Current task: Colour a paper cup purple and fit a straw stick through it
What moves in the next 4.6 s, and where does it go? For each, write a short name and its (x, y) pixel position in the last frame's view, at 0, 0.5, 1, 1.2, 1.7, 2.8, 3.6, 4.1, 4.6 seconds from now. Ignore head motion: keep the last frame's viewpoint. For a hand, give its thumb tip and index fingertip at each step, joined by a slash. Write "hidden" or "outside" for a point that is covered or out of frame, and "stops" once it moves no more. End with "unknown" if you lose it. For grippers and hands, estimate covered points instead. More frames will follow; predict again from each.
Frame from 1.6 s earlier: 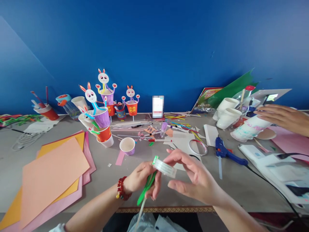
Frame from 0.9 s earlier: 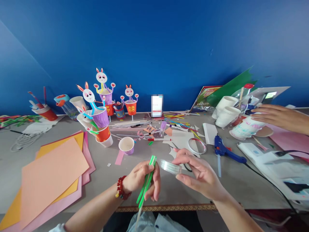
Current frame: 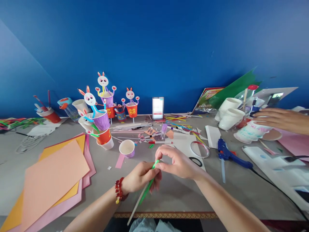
roll of clear tape: (168, 168) (169, 169) (168, 172) (171, 169) (169, 167) (159, 160) (159, 158) (158, 162) (160, 160)
green and white straw bundle: (145, 191) (144, 182) (147, 186) (149, 187) (149, 186) (143, 182) (145, 181) (146, 182) (149, 188)
left hand: (159, 167)/(159, 180) (161, 164)/(159, 169) (161, 164)/(159, 171) (161, 164)/(159, 171) (160, 162)/(159, 167) (152, 154)/(151, 156) (151, 154)/(151, 155) (152, 155)/(151, 157) (153, 157)/(152, 159)
right hand: (157, 165)/(159, 163) (158, 158)/(161, 159) (158, 159)/(162, 160) (157, 158)/(162, 160) (157, 158)/(160, 159) (155, 165)/(153, 150) (156, 162)/(154, 151) (187, 154)/(190, 155) (198, 166)/(200, 166)

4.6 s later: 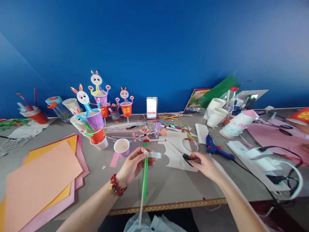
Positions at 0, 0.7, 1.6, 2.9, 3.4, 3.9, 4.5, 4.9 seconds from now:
roll of clear tape: (154, 155) (152, 148) (156, 151) (156, 153) (156, 156) (155, 151) (156, 151) (158, 153)
green and white straw bundle: (144, 182) (151, 179) (151, 180) (148, 182) (146, 183) (147, 181) (148, 186) (146, 186)
black-handled scissors: (185, 157) (164, 183) (151, 171) (159, 165) (162, 154) (162, 151) (164, 150) (167, 148)
left hand: (147, 153)/(147, 155) (144, 150)/(142, 153) (145, 152)/(144, 156) (145, 153)/(145, 156) (145, 155)/(145, 156) (149, 163)/(148, 162) (152, 169)/(154, 168) (150, 165)/(152, 166)
right hand: (189, 160)/(190, 161) (165, 191)/(168, 192) (152, 177)/(160, 180) (157, 174)/(162, 173) (158, 161)/(164, 154) (156, 159)/(163, 152) (157, 159)/(164, 152) (160, 157)/(164, 152)

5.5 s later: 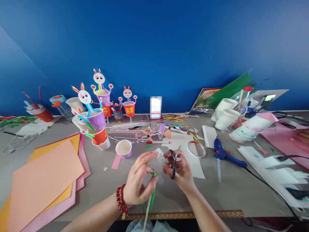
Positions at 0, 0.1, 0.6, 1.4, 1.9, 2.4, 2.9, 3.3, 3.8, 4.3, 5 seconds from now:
roll of clear tape: (161, 157) (160, 156) (160, 155) (160, 157) (163, 154) (179, 137) (191, 125) stops
green and white straw bundle: (150, 199) (150, 199) (147, 195) (149, 198) (151, 200) (150, 182) (152, 183) (152, 184) (150, 185) (149, 188) (150, 185)
black-handled scissors: (174, 160) (172, 162) (165, 167) (166, 169) (173, 164) (191, 119) (184, 132) (174, 132) (172, 134) (171, 137) (170, 137)
left hand: (152, 177)/(156, 176) (152, 176)/(155, 175) (150, 169)/(150, 170) (151, 174)/(154, 174) (154, 178)/(158, 179) (144, 154)/(144, 157) (146, 154)/(145, 156) (146, 154)/(145, 156) (144, 154)/(144, 155) (146, 156)/(148, 154) (148, 155)/(151, 148)
right hand: (163, 165)/(169, 158) (163, 165)/(168, 158) (165, 169)/(164, 159) (164, 169)/(165, 161) (166, 162)/(172, 158) (191, 124)/(192, 120) (184, 133)/(187, 137) (175, 136)/(178, 134) (173, 132)/(174, 130) (173, 140)/(177, 138) (151, 152)/(152, 154)

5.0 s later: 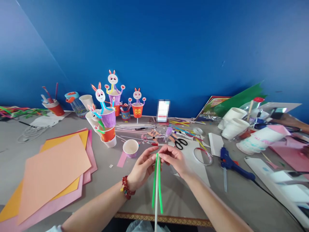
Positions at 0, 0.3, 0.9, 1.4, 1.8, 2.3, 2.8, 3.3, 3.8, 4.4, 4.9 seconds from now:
green and white straw bundle: (157, 186) (156, 183) (154, 185) (153, 186) (148, 185) (158, 185) (162, 184) (163, 182) (162, 184) stops
left hand: (156, 156)/(158, 149) (155, 154)/(159, 159) (157, 156)/(155, 161) (156, 155)/(153, 163) (156, 154)/(153, 161) (159, 157)/(154, 160) (155, 154)/(153, 159) (154, 153)/(152, 158) (158, 158)/(155, 161) stops
right hand: (159, 153)/(159, 155) (161, 155)/(162, 157) (159, 157)/(160, 157) (157, 160)/(159, 159) (156, 160)/(158, 158) (157, 161)/(157, 155) (157, 164)/(156, 156) (156, 161)/(155, 154) (159, 158)/(157, 158) stops

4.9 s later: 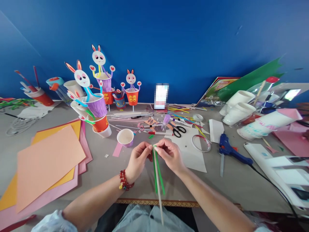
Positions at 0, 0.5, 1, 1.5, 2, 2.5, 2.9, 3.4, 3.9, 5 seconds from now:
green and white straw bundle: (157, 175) (155, 175) (156, 172) (156, 169) stops

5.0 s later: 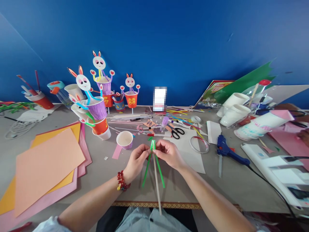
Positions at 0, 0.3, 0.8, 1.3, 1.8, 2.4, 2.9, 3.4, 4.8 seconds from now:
green and white straw bundle: (155, 170) (152, 169) (150, 169) (153, 169) (156, 168) (163, 155) (163, 153) (179, 139) (153, 156)
purple-coloured paper cup: (125, 140) (125, 140) (125, 140) (125, 140) (125, 140) (125, 140) (125, 140) (125, 140) (134, 140)
left hand: (152, 150)/(150, 155) (152, 149)/(152, 154) (152, 149)/(151, 154) (153, 149)/(152, 153) (160, 157)/(160, 159) (164, 169)/(163, 168) (164, 166)/(163, 167) (162, 175)/(160, 172) (135, 141)/(131, 124)
right hand: (152, 151)/(157, 153) (153, 150)/(155, 151) (153, 149)/(157, 151) (153, 148)/(156, 150) (153, 146)/(156, 150) (167, 134)/(168, 138) (161, 140)/(160, 143) (182, 125)/(176, 128) (182, 132)/(178, 126)

